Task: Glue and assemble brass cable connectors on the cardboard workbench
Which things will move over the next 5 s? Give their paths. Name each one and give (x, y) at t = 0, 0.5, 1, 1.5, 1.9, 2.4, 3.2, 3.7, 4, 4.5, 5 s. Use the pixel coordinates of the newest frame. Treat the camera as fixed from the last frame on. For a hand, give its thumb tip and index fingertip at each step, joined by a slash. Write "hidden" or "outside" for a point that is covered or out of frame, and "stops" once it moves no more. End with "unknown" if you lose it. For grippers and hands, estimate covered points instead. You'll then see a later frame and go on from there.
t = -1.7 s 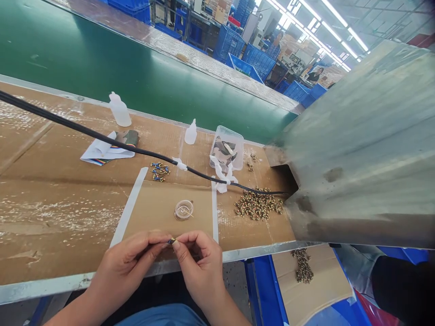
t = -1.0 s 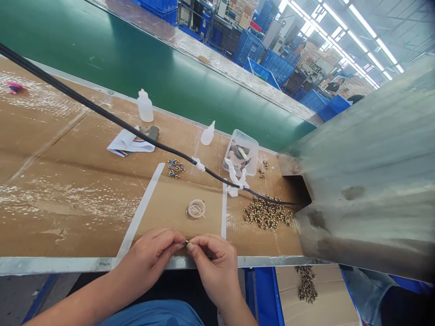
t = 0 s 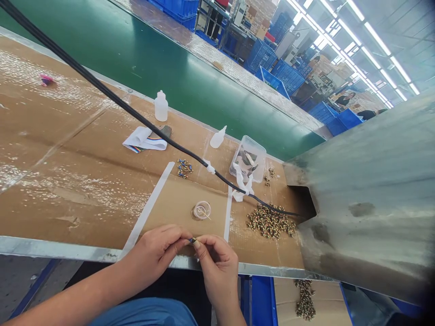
blue and brass connector: (192, 240) (191, 244) (191, 245) (191, 245) (191, 245) (191, 245) (192, 245) (192, 245) (192, 246) (192, 249) (190, 242)
left hand: (185, 240)/(192, 244) (183, 244)/(189, 251) (183, 243)/(188, 251) (183, 244)/(188, 252) (183, 244)/(188, 253) (184, 244)/(189, 252) (184, 245)/(189, 253) (185, 244)/(190, 252) (185, 245)/(190, 252) (187, 246)/(195, 249) (185, 245)/(193, 246)
right hand: (198, 244)/(193, 243) (197, 248)/(190, 254) (196, 248)/(189, 252) (197, 248)/(191, 252) (197, 248)/(191, 251) (198, 247)/(192, 252) (197, 248)/(191, 251) (198, 248)/(192, 251) (198, 247)/(192, 250) (198, 254)/(195, 252) (197, 255)/(197, 244)

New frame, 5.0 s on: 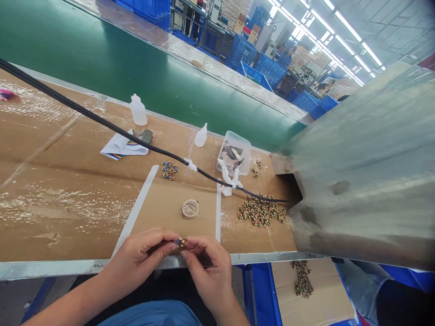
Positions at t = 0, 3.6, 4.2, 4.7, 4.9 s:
small blue connector sleeve: hidden hidden (193, 240) (185, 238) (183, 236)
left hand: (175, 245)/(182, 245) (169, 224)/(172, 216) (180, 249)/(190, 239) (183, 242)/(187, 236) (180, 240)/(186, 236)
right hand: (187, 253)/(186, 242) (299, 265)/(299, 265) (194, 245)/(193, 244) (189, 233)/(186, 243) (189, 235)/(182, 242)

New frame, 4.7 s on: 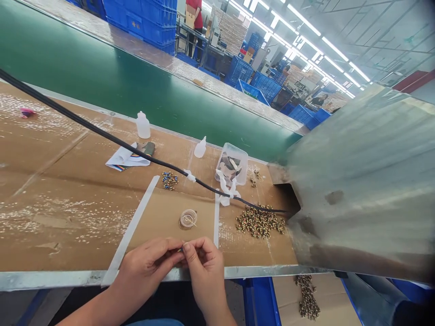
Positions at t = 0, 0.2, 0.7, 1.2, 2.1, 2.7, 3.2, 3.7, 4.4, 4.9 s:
small blue connector sleeve: (183, 248) (181, 246) (175, 235) (173, 232) (173, 233) (171, 232) (173, 234) (176, 233) (175, 236) (178, 245)
thin wooden glue stick: (190, 222) (190, 222) (190, 222) (192, 220) (186, 232) (179, 241) (185, 235) (197, 218) (191, 220) (191, 220)
left hand: (181, 252)/(185, 246) (178, 250)/(184, 247) (175, 239)/(176, 236) (174, 237)/(173, 232) (173, 237)/(175, 233) (173, 238)/(172, 232) (173, 239)/(174, 234) (174, 240)/(175, 233) (173, 244)/(172, 235) (177, 249)/(177, 247)
right hand: (187, 243)/(184, 253) (187, 245)/(180, 252) (198, 233)/(198, 224) (199, 224)/(195, 222) (202, 233)/(196, 235) (192, 253)/(184, 253) (200, 239)/(194, 241) (207, 223)/(204, 221) (245, 228)/(239, 223) (238, 235)/(231, 229)

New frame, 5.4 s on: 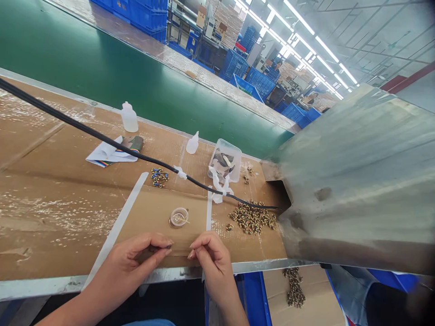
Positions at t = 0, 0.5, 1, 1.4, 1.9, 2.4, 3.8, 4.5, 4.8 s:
small blue connector sleeve: (168, 247) (169, 248) (172, 250) (172, 251) (172, 252) (172, 254) stops
brass connector fitting: (191, 248) (182, 249) (179, 248) (177, 250) (176, 250) (176, 252) stops
left hand: (167, 252)/(169, 248) (167, 252)/(171, 250) (165, 253)/(172, 252) (166, 254)/(173, 253) (166, 255)/(173, 255) (161, 257)/(171, 255) (166, 255)/(174, 259) (168, 255)/(172, 263) (168, 254)/(171, 264)
right hand: (199, 245)/(192, 250) (185, 250)/(181, 246) (178, 254)/(178, 252) (178, 255)/(176, 257) (178, 252)/(176, 257) (178, 255)/(174, 262) (180, 254)/(175, 261) (180, 257)/(174, 265) (180, 257)/(174, 266)

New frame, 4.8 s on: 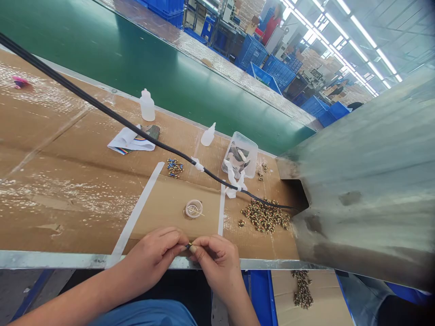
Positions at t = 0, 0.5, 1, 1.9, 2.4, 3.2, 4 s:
right hand: (194, 247)/(188, 255) (194, 247)/(189, 254) (193, 246)/(188, 252) (194, 248)/(189, 253) (195, 246)/(189, 251) (195, 254)/(191, 254) (195, 256)/(190, 255)

